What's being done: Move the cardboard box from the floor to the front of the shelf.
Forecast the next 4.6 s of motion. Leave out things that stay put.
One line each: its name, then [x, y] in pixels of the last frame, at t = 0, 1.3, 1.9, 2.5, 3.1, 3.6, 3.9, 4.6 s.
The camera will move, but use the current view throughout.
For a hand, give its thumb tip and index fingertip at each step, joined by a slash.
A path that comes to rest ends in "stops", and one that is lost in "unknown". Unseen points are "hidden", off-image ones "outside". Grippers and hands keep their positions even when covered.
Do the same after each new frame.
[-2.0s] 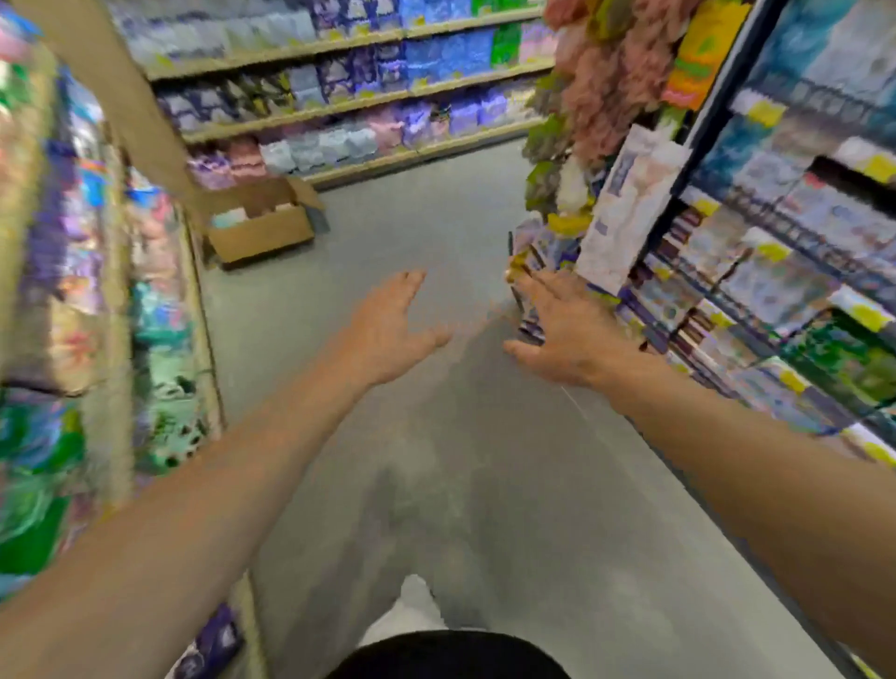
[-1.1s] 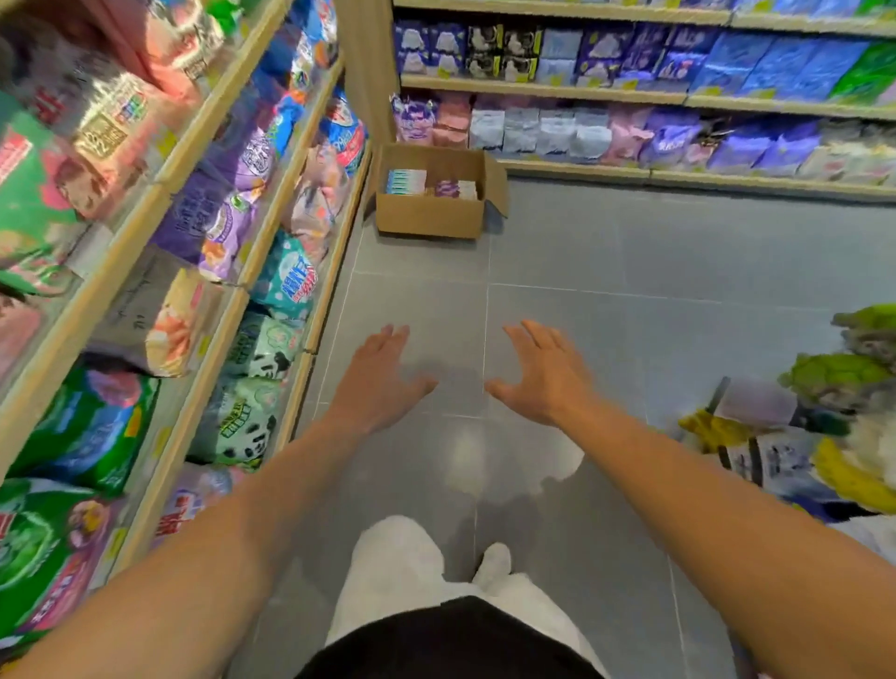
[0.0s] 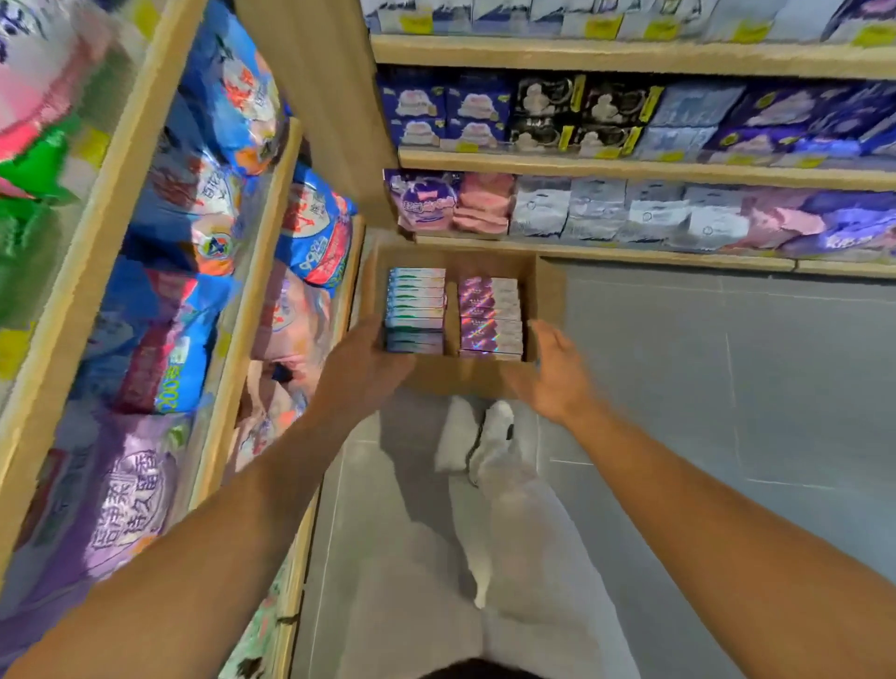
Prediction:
open cardboard box: [455, 319] [451, 311] [456, 300] [489, 290] [556, 547] outside outside hidden
green and blue Darlie toothpaste box: hidden [418, 311] [418, 304] [427, 264] [535, 470] outside outside hidden
green and blue Darlie toothpaste box: hidden [418, 301] [419, 292] [437, 248] [560, 467] outside outside hidden
green and blue Darlie toothpaste box: hidden [418, 291] [420, 281] [445, 233] [585, 463] outside outside hidden
green and blue Darlie toothpaste box: hidden [419, 282] [420, 271] [452, 217] [611, 460] outside outside hidden
green and blue Darlie toothpaste box with orange accent: hidden [420, 272] [422, 262] [460, 203] [635, 458] outside outside hidden
green and blue Darlie toothpaste box: hidden [421, 264] [422, 254] [467, 191] [659, 453] outside outside hidden
left hand: [410, 350]/[395, 315] [395, 308]/[374, 281] [379, 295]/[375, 264] [378, 227]/[392, 176] [524, 386]/[595, 357] outside outside unknown
right hand: [500, 371]/[526, 332] [516, 314]/[530, 282] [529, 303]/[539, 268] [602, 348]/[643, 296] outside outside outside unknown

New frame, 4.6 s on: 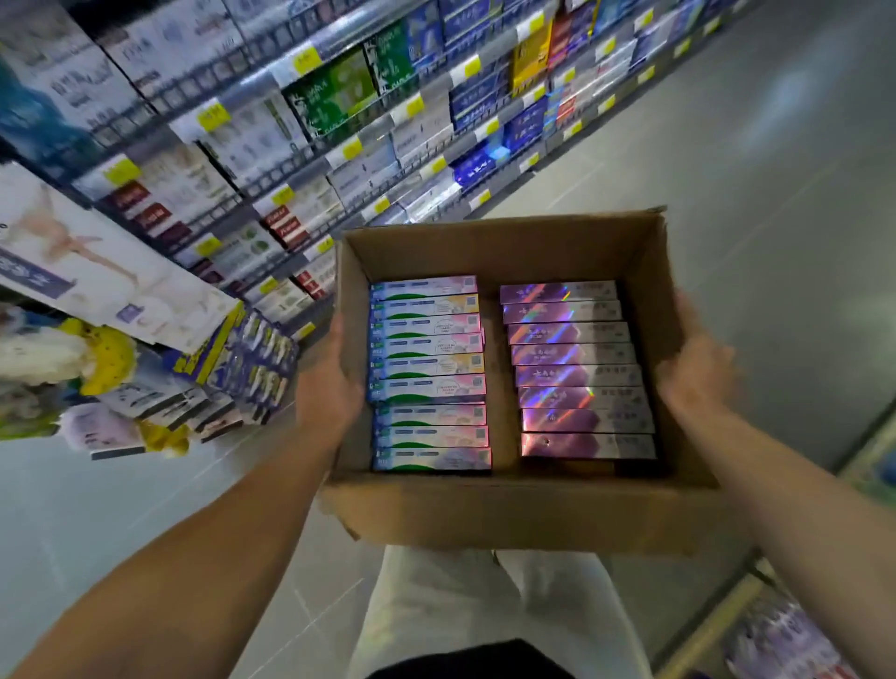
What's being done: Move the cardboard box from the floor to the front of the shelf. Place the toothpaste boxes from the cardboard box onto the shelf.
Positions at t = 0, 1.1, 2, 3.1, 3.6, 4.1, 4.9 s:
open cardboard box: [510, 381] [621, 104] [534, 201] [487, 248] stops
green and blue Darlie toothpaste box: [427, 388] [573, 151] [506, 236] [464, 276] [466, 280] [462, 292] [451, 281]
green and blue Darlie toothpaste box: [427, 365] [552, 168] [495, 246] [454, 280] stops
green and blue Darlie toothpaste box: [427, 344] [546, 153] [489, 235] [449, 272] stops
green and blue Darlie toothpaste box: [426, 325] [538, 145] [482, 229] [443, 267] stops
green and blue Darlie toothpaste box with orange accent: [424, 305] [533, 129] [477, 218] [439, 259] stops
green and blue Darlie toothpaste box: [424, 287] [523, 124] [470, 214] [432, 254] stops
left hand: [352, 378]/[332, 309] [523, 174]/[497, 133] [474, 253]/[450, 231] [436, 287]/[417, 272] [453, 277]/[441, 268] [463, 298]/[453, 289] [446, 281]/[439, 281]
right hand: [676, 361]/[685, 287] [696, 78]/[676, 34] [584, 176]/[568, 149] [521, 223]/[513, 198] [502, 234]/[492, 219] [477, 267]/[466, 265] [471, 287]/[463, 280]

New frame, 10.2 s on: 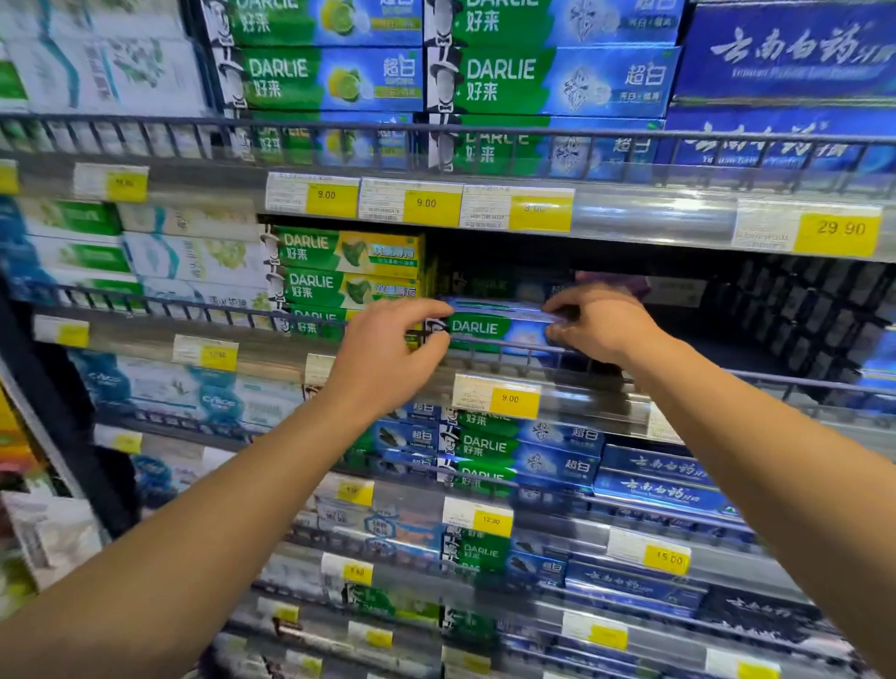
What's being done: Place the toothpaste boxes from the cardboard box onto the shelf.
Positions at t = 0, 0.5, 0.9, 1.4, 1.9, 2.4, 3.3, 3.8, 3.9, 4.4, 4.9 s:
left hand: [444, 330]/[453, 304] [412, 369]/[423, 338] [381, 576]/[385, 530] outside outside outside outside outside outside outside outside
right hand: [548, 327]/[544, 302] [540, 323]/[545, 293] [433, 590]/[447, 539] outside outside outside outside outside outside outside outside

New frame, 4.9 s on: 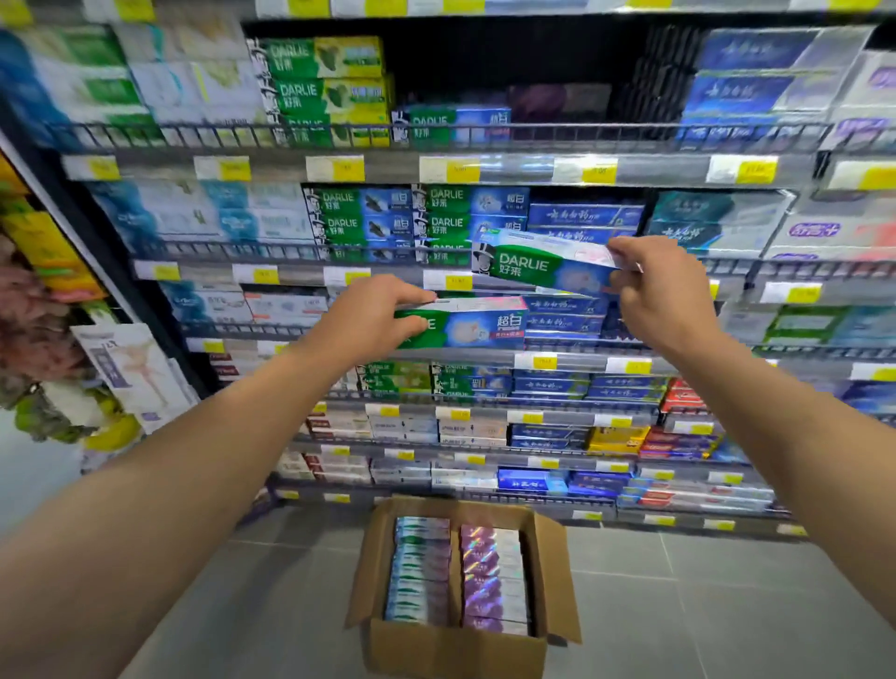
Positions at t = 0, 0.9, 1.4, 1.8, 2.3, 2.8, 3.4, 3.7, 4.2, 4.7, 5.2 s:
green and blue Darlie toothpaste box: [454, 323] [439, 173] [418, 153] [414, 161] [420, 168] [413, 166] [411, 161] [430, 125] [475, 102] [450, 115] [446, 127]
green and blue Darlie toothpaste box: [549, 262] [492, 88] [460, 113] [462, 119] [456, 122] [455, 125] [441, 120] hidden hidden hidden hidden
left hand: [426, 321]/[433, 292] [418, 166]/[421, 144] [395, 145]/[396, 121] [391, 154]/[394, 130] [397, 166]/[401, 142] [390, 164]/[394, 140] [388, 158]/[392, 135] [406, 120]/[410, 95] [401, 106]/[396, 84] [379, 110]/[376, 90] [385, 121]/[381, 105]
right hand: [628, 273]/[621, 261] [548, 76]/[539, 66] [508, 93]/[497, 83] [517, 105]/[506, 93] [477, 117]/[474, 97] [467, 115]/[463, 101] [451, 113]/[459, 98] [449, 110]/[441, 96] [502, 91]/[493, 70] [475, 101]/[467, 86] [465, 117]/[458, 108]

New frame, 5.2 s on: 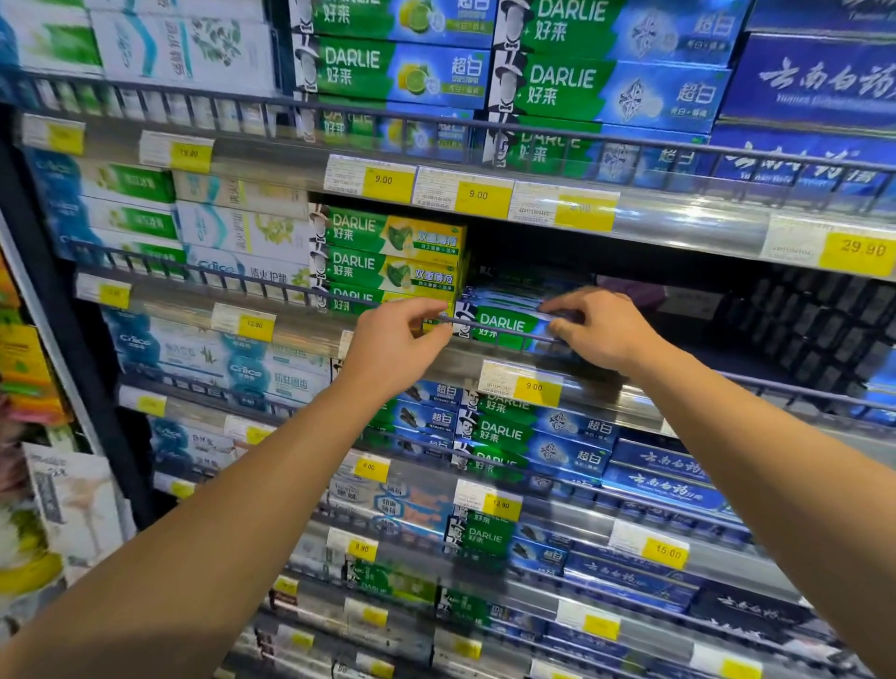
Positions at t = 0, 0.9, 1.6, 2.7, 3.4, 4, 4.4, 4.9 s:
green and blue Darlie toothpaste box: [521, 323] hidden hidden hidden hidden hidden hidden [542, 377]
green and blue Darlie toothpaste box with orange accent: hidden hidden outside outside outside outside outside [441, 635]
green and blue Darlie toothpaste box: hidden hidden outside outside outside outside outside [630, 514]
left hand: [449, 325]/[448, 301] outside outside outside outside outside outside [394, 664]/[423, 589]
right hand: [550, 324]/[542, 309] outside outside outside outside outside outside [738, 585]/[713, 529]

